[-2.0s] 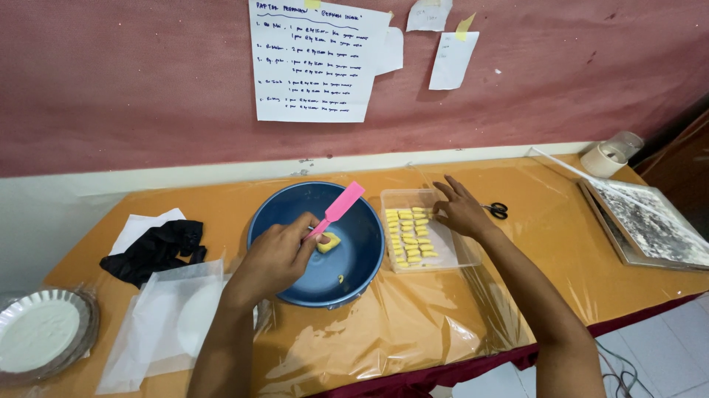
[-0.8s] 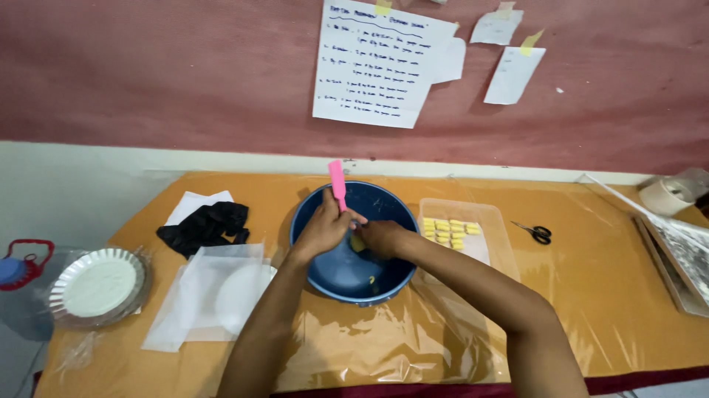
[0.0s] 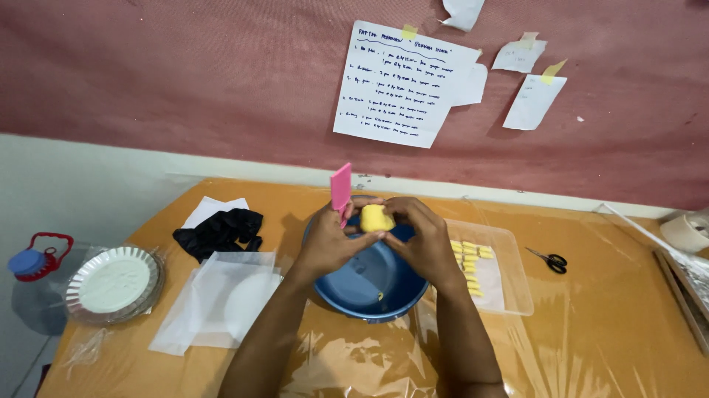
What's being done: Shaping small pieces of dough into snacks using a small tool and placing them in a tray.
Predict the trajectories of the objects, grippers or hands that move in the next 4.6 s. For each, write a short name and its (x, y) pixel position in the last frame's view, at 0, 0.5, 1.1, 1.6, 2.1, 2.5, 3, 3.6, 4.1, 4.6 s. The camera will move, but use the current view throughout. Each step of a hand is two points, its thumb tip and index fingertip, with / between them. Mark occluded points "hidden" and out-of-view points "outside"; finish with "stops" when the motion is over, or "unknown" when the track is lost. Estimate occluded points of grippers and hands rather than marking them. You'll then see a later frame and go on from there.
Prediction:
pink ridged shaping tool: (340, 195) (338, 192) (332, 191) (312, 185) (368, 211) (377, 221) (384, 226) (392, 232) (400, 230) (402, 231)
large yellow dough lump: (376, 219) (377, 221) (378, 220) (364, 211) (382, 273) stops
small yellow dough piece: hidden hidden hidden (419, 211) (421, 201) (389, 214) (392, 221) (396, 227) (400, 228) (401, 229)
left hand: (382, 236)/(346, 223) (384, 238)/(349, 223) (379, 231)/(346, 218) (365, 225)/(334, 217) (382, 252)/(357, 237) (389, 254)/(364, 253) (397, 261)/(368, 259) (397, 267)/(382, 266) (389, 237)/(375, 262) (391, 239)/(383, 260)
right hand: (377, 231)/(384, 210) (385, 229)/(382, 227) (394, 224)/(398, 222) (417, 212)/(422, 206) (428, 205)/(425, 197) (390, 223)/(389, 217) (391, 223)/(404, 209) (398, 220)/(387, 240) (407, 223)/(386, 235) (405, 218)/(384, 241)

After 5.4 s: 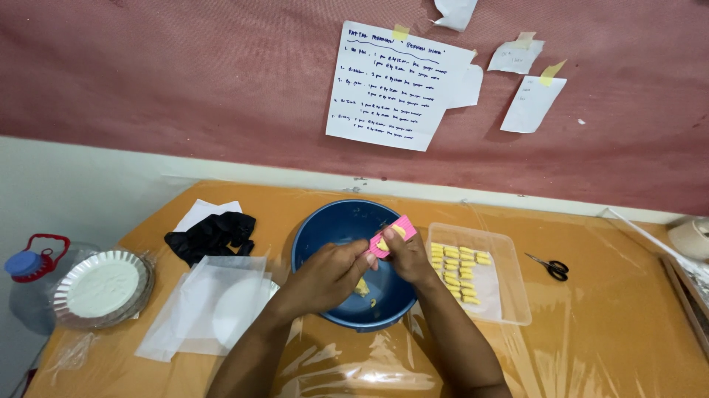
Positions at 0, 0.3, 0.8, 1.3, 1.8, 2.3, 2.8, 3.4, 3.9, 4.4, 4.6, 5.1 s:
pink ridged shaping tool: (389, 240) (389, 239) (387, 237) (384, 235) (384, 236) (385, 235) (385, 236) (384, 234) (385, 229) (358, 208) (355, 210) (344, 213)
small yellow dough piece: (391, 237) (390, 235) (390, 234) (386, 231) (385, 233) (386, 234) (387, 234) (387, 231) (384, 230) (356, 206) (352, 209) (341, 213)
left hand: (376, 250)/(364, 271) (373, 253)/(361, 272) (372, 253)/(365, 272) (366, 250)/(364, 267) (366, 255)/(364, 270) (364, 257)/(365, 273) (365, 255)/(364, 274) (368, 251)/(362, 271) (367, 250)/(359, 273) (366, 221)/(381, 232) (378, 238)/(380, 211) (355, 215)/(356, 221)
right hand: (385, 228)/(379, 252) (397, 224)/(381, 247) (378, 225)/(379, 259) (375, 227)/(368, 254) (385, 230)/(368, 256) (369, 241)/(368, 261) (373, 233)/(368, 264) (372, 235)/(367, 262) (387, 238)/(371, 259) (357, 239)/(354, 241) (370, 235)/(367, 256) (366, 238)/(359, 260)

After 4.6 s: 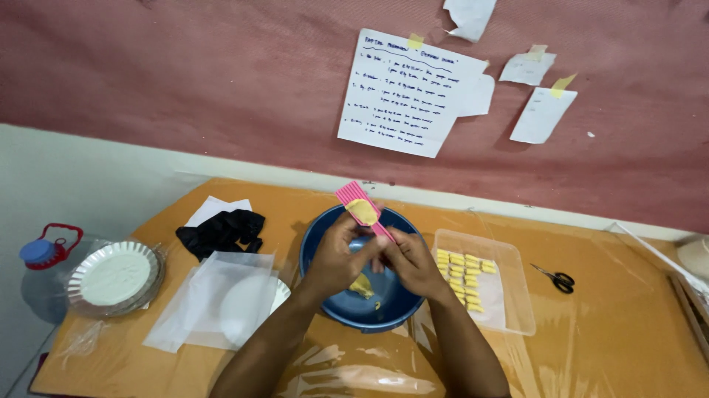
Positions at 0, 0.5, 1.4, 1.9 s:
left hand: (387, 240)/(390, 214) (365, 217)/(366, 222) (373, 225)/(363, 200) (366, 223)/(363, 204)

